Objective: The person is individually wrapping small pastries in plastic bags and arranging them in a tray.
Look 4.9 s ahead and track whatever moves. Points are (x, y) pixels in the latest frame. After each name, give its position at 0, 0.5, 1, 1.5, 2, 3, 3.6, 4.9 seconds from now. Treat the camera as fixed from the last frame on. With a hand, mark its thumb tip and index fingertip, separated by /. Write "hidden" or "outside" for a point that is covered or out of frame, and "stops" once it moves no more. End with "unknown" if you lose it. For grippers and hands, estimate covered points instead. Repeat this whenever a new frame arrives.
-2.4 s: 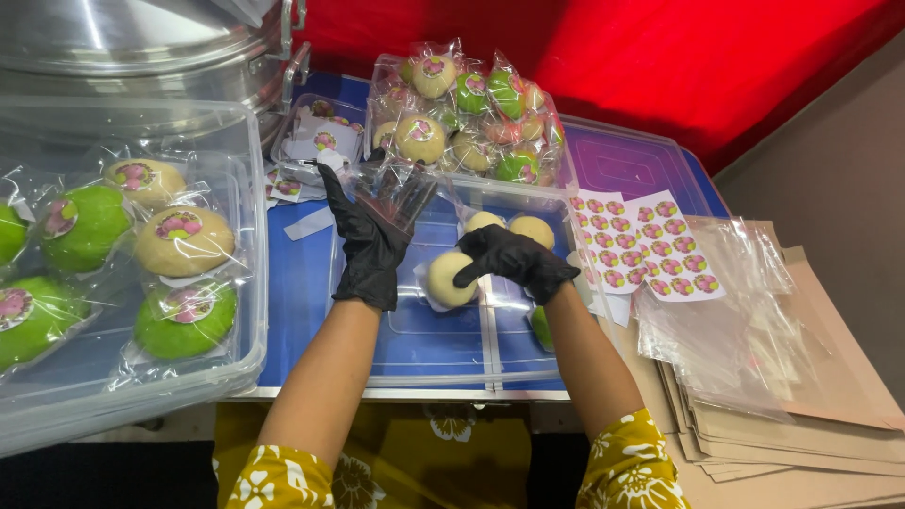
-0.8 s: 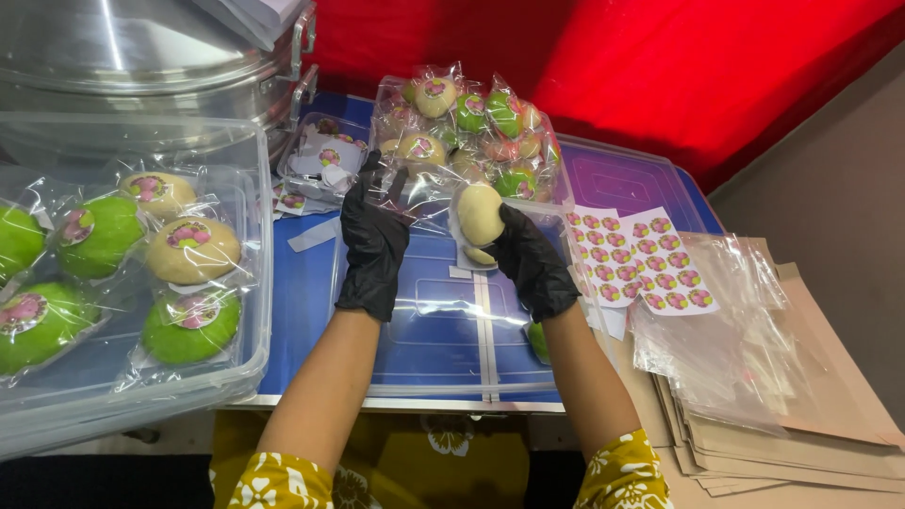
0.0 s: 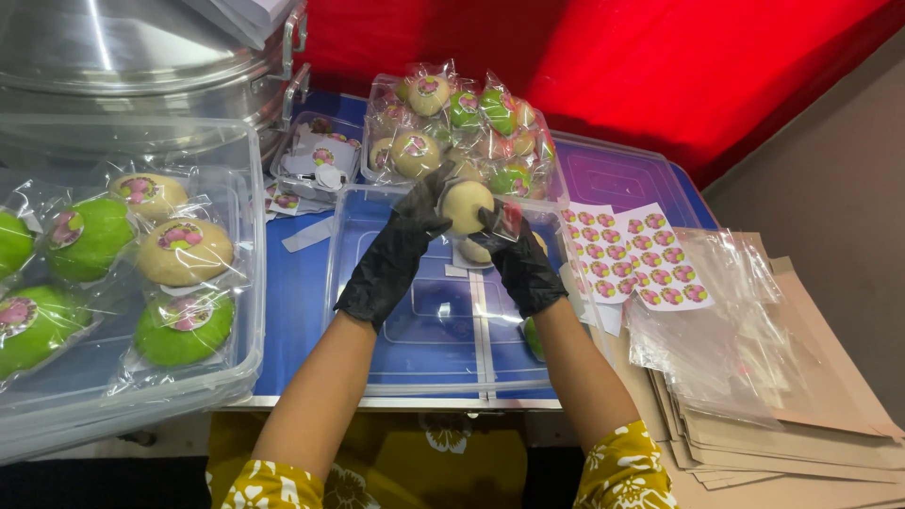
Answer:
round cream bun: (467, 206) (477, 209) (471, 221) (457, 218) (443, 220) (451, 223) (453, 220) (427, 216)
clear plastic bag: (465, 208) (472, 217) (462, 230) (464, 224) (459, 226) (468, 230) (471, 228) (450, 218)
left hand: (432, 218)/(439, 206) (446, 209)/(429, 184) (434, 218)/(435, 205) (422, 221)/(428, 209) (445, 206)/(440, 203) (459, 213)/(452, 209) (430, 221)/(431, 206) (447, 212)/(436, 206)
right hand: (486, 213)/(486, 201) (508, 197)/(489, 196) (513, 191)/(490, 194) (487, 215)/(480, 199) (479, 227)/(488, 202) (518, 223)/(486, 216) (527, 215)/(497, 218) (498, 211)/(496, 192)

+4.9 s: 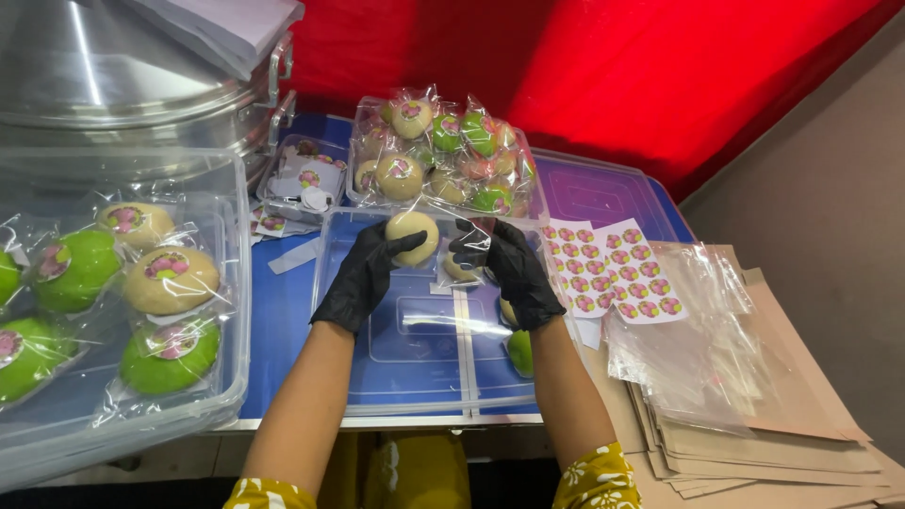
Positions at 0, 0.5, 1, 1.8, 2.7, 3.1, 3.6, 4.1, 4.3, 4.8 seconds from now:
round cream bun: (412, 238) (402, 237) (384, 216) (371, 211) (425, 209) (426, 210) (431, 209) (434, 204) (434, 201) (405, 201)
clear plastic bag: (434, 239) (428, 240) (417, 223) (392, 217) (434, 212) (434, 214) (437, 214) (438, 209) (439, 206) (422, 204)
round pink and yellow sticker: hidden hidden hidden hidden hidden hidden (319, 148) (398, 186) (432, 214) hidden
left hand: (430, 234)/(420, 228) (410, 227)/(404, 225) (400, 205)/(383, 203) (372, 198)/(374, 196) (315, 190)/(314, 178) (315, 192)/(308, 196) (313, 145)/(309, 153) (392, 184)/(392, 177) (428, 223)/(429, 205) (400, 191)/(403, 193)
right hand: (480, 231)/(479, 213) (458, 249)/(456, 243) (481, 216)/(488, 201) (447, 249)/(468, 190) (416, 225)/(461, 177) (425, 229)/(462, 176) (427, 224)/(463, 176) (433, 219)/(472, 174) (435, 217)/(473, 171) (426, 215)/(502, 164)

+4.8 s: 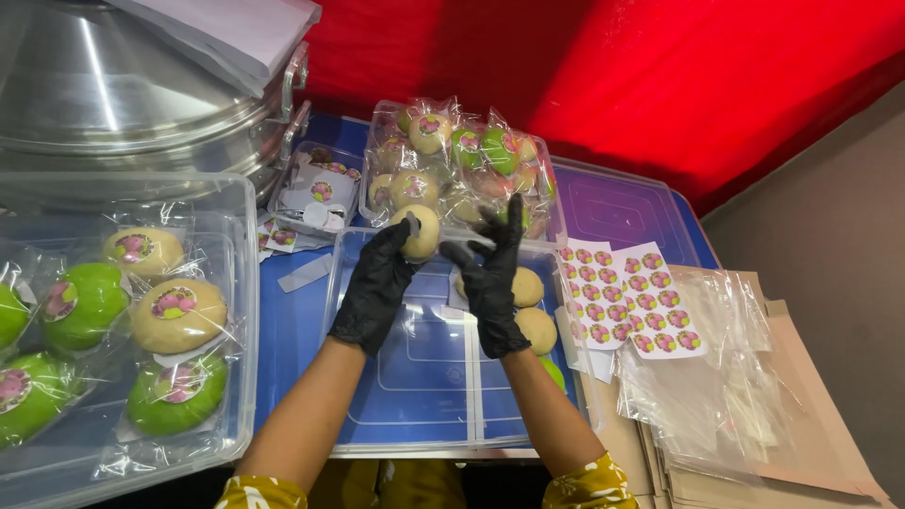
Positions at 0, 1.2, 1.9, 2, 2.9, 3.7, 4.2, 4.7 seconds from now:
round cream bun: (416, 232) (419, 246) (425, 264) (426, 265) (419, 261) (410, 246) (409, 246) (392, 233)
clear plastic bag: (434, 236) (443, 250) (448, 264) (449, 265) (442, 264) (435, 252) (432, 250) (413, 240)
round pink and yellow sticker: hidden (495, 259) (437, 263) (437, 263) (421, 256) (410, 247) (407, 246) (389, 236)
left hand: (412, 222)/(415, 224) (428, 254)/(365, 178) (440, 275)/(389, 199) (440, 276)/(392, 201) (434, 257)/(389, 204) (418, 243)/(370, 194) (415, 242)/(373, 202) (391, 223)/(368, 206)
right hand: (437, 248)/(520, 198) (492, 257)/(499, 245) (466, 247)/(470, 241) (452, 253)/(465, 246) (498, 246)/(471, 246) (509, 218)/(486, 214) (514, 225)/(542, 196) (444, 247)/(451, 234)

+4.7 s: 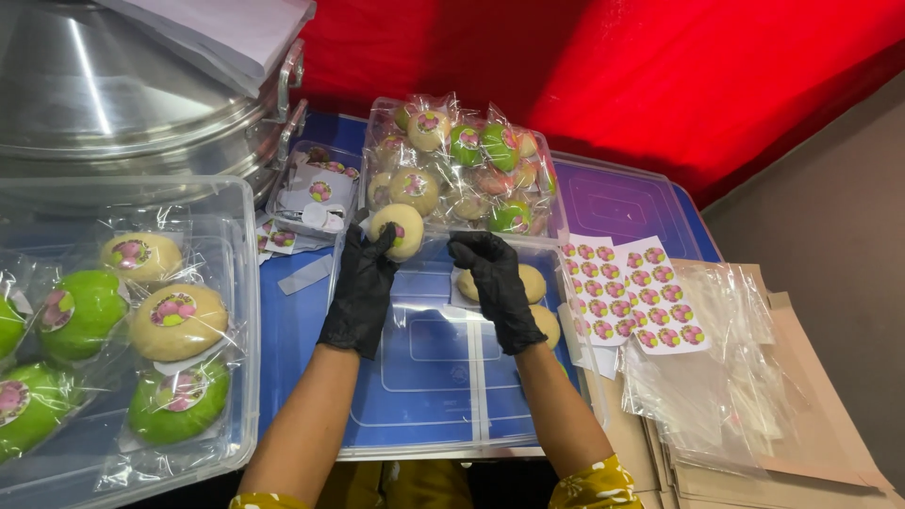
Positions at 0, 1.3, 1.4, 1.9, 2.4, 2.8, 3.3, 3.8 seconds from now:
round cream bun: (396, 232) (452, 282) (442, 267) (427, 312) (418, 320) (425, 320) stops
clear plastic bag: (417, 239) (451, 269) (447, 260) (428, 311) (419, 338) (425, 321) stops
round pink and yellow sticker: (393, 235) (453, 292) (441, 281) hidden hidden hidden hidden hidden
left hand: (395, 222)/(371, 205) (436, 243)/(434, 245) (427, 244)/(427, 237) (392, 315)/(393, 304) (396, 350)/(383, 339) (395, 316)/(385, 328) (382, 312)/(379, 314) (385, 318)/(381, 324)
right hand: (449, 246)/(456, 233) (484, 253)/(482, 248) (489, 252)/(484, 249) (472, 312)/(463, 298) (466, 344)/(451, 347) (454, 337)/(457, 328) (450, 326)/(455, 319) (489, 295)/(475, 303)

